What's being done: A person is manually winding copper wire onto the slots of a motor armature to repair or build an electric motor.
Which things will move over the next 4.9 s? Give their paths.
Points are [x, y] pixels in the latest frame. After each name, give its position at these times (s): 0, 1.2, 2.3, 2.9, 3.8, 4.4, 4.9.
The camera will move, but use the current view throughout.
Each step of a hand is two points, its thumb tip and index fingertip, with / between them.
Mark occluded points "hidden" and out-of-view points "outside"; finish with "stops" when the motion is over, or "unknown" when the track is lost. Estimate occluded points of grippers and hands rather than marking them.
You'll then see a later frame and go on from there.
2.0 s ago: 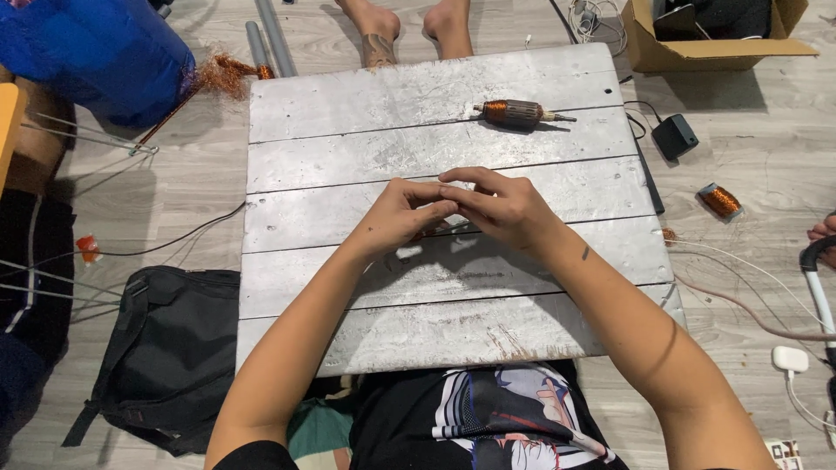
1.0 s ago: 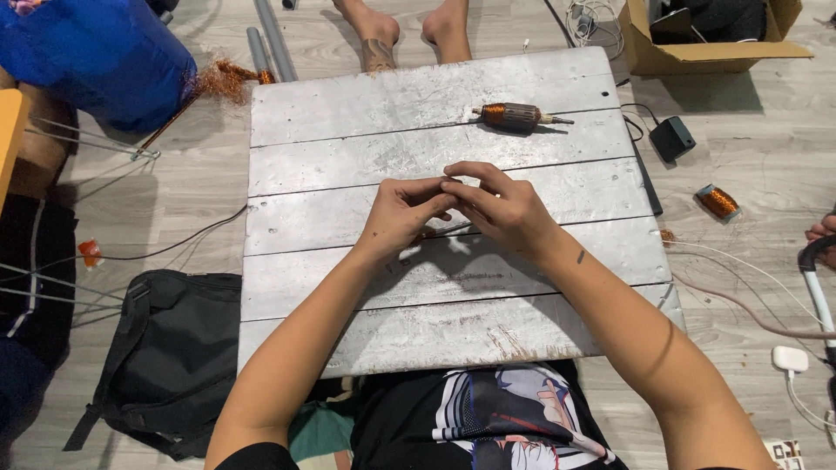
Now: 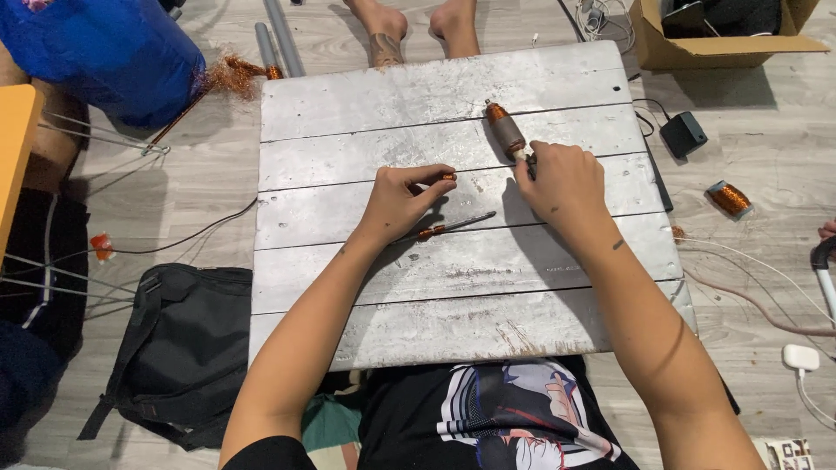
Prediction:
motor armature with copper windings: [507, 133] [481, 143] [461, 159] [455, 161] [461, 155] [456, 160] [454, 159]
small copper wire coil: [449, 176] [434, 167] [429, 169] [433, 170] [440, 162] [433, 167] [433, 169]
left hand: [450, 182]/[453, 168] [438, 174]/[437, 160] [434, 176]/[434, 161] [441, 177]/[436, 162] [410, 176]/[411, 151] [423, 177]/[425, 164] [429, 179]/[430, 164]
right hand: [526, 163]/[536, 152] [484, 160]/[473, 133] [456, 176]/[453, 146] [452, 175]/[445, 147] [460, 172]/[455, 140] [451, 175]/[447, 145] [452, 177]/[446, 148]

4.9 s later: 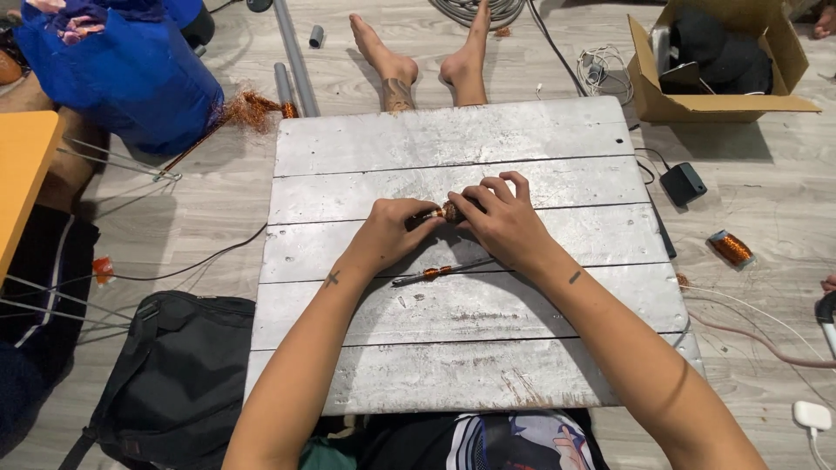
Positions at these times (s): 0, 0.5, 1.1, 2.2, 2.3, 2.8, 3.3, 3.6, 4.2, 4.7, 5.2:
motor armature with copper windings: [462, 208] [459, 208] [466, 201] [464, 202] [464, 202] [462, 203] [460, 200] [459, 199] [460, 190] stops
small copper wire coil: [440, 213] [439, 211] [441, 205] [442, 205] [441, 205] [441, 206] [441, 203] [441, 202] [438, 198] [436, 191] [435, 190]
left hand: [437, 222]/[437, 209] [434, 206]/[437, 226] [432, 206]/[437, 193] [444, 215]/[433, 198] [446, 214]/[434, 207] [441, 211]/[441, 205] [440, 213]/[440, 199] [438, 207]/[439, 198] [439, 206]/[429, 181] [436, 199]/[434, 189] [434, 194]/[429, 185]
right hand: [458, 221]/[453, 194] [458, 216]/[449, 192] [465, 212]/[455, 185] [463, 215]/[452, 191] [462, 213]/[452, 191] [460, 214]/[447, 190] [456, 211]/[448, 186] [455, 214]/[447, 184] [454, 204]/[445, 177] [454, 199]/[445, 171] [450, 196]/[442, 171]

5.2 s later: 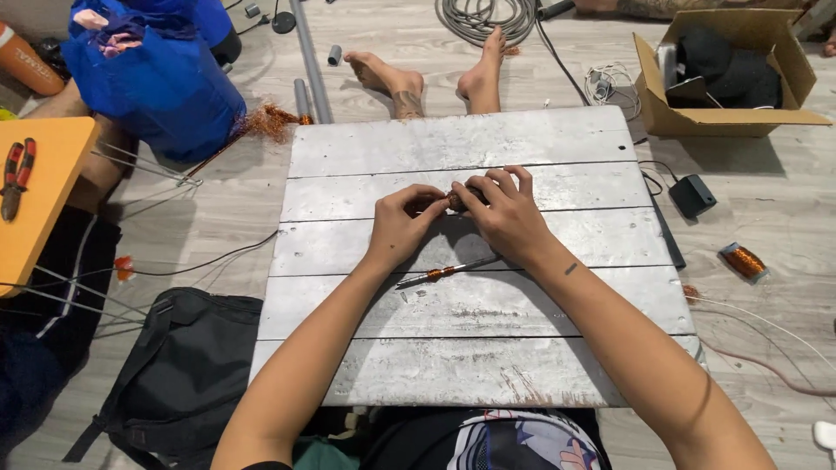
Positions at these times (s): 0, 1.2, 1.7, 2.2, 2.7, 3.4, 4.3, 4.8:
left hand: [447, 203]/[442, 195] [444, 204]/[440, 200] [438, 197]/[437, 198] [444, 201]/[439, 201] [444, 211]/[446, 194] [448, 215]/[447, 202] [456, 219]/[446, 215] [459, 219]/[450, 217]

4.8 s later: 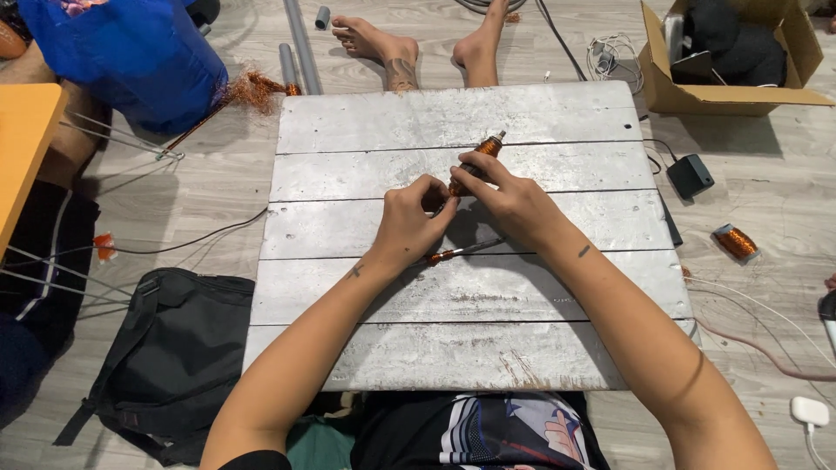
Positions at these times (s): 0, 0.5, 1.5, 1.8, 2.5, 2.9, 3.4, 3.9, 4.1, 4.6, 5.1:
motor armature with copper windings: [477, 164] [468, 170] [457, 186] [468, 179] [473, 191] [484, 186] [503, 162] [501, 155] [490, 167] [486, 171] [478, 176]
left hand: [456, 199]/[447, 197] [472, 211]/[440, 187] [478, 215]/[446, 166] [455, 205]/[444, 162] [416, 168]/[419, 167] [339, 122]/[343, 119] [288, 106]/[289, 107] [237, 130]/[234, 134] [224, 118]/[225, 123] [308, 191]/[306, 163] [306, 110]/[306, 117]
right hand: [475, 187]/[453, 168] [462, 191]/[454, 184] [446, 211]/[459, 158] [459, 198]/[466, 151] [474, 207]/[461, 171] [488, 203]/[472, 171] [510, 176]/[490, 144] [511, 168]/[491, 139] [507, 178]/[480, 157] [492, 179]/[473, 168] [482, 184]/[465, 177]

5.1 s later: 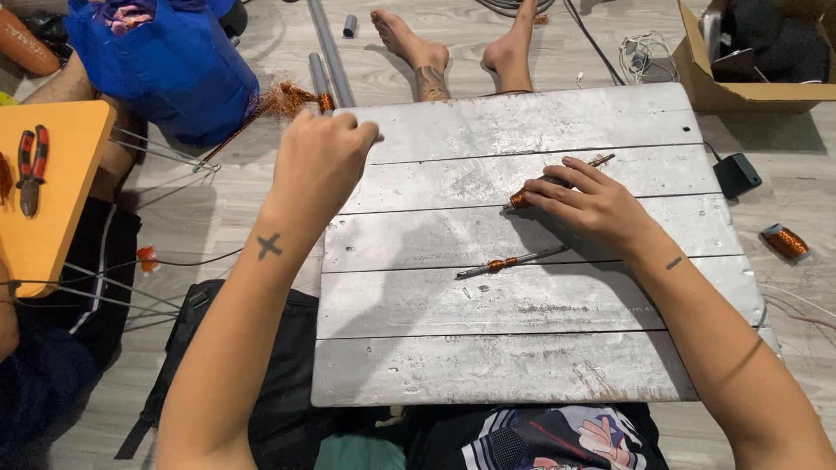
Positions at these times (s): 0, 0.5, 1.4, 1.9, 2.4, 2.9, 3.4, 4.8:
motor armature with copper windings: [543, 191] [557, 173] [570, 167] [581, 161] [584, 159] [587, 155] [593, 148] [593, 148]
left hand: [371, 129]/[369, 135] [404, 151]/[380, 165] [239, 176]/[232, 166] [213, 250]/[203, 242] [32, 224]/[52, 227] [148, 225]/[147, 212] [515, 231]/[492, 224] [512, 251]/[510, 235]
right hand: [542, 197]/[525, 190] [561, 190]/[544, 161] [588, 180]/[560, 153] [595, 171]/[577, 139] [599, 171]/[580, 140] [597, 176]/[584, 134] [534, 245]/[510, 196] [616, 163]/[618, 161]

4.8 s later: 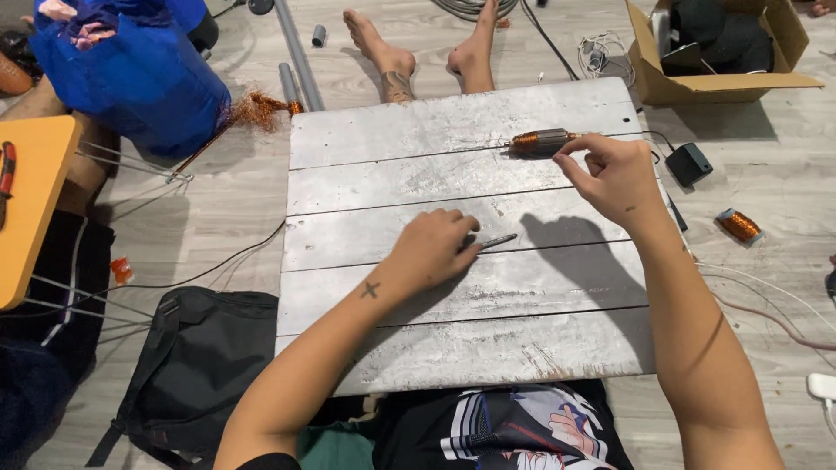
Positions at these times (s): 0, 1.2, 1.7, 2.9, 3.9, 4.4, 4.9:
thin metal rod wrapped with copper wire: [470, 248] [420, 204] [406, 198] [422, 207] [422, 221] [449, 262] [433, 237]
left hand: [474, 247]/[472, 231] [424, 175]/[444, 180] [410, 167]/[427, 174] [428, 196]/[446, 191] [436, 205]/[433, 219] [471, 267]/[460, 280] [455, 235]/[450, 245]
right hand: [565, 159]/[566, 156] [491, 222]/[495, 225] [512, 219]/[516, 219] [484, 215]/[480, 216] [474, 229]/[469, 227] [474, 234]/[472, 231] [475, 239]/[478, 234]

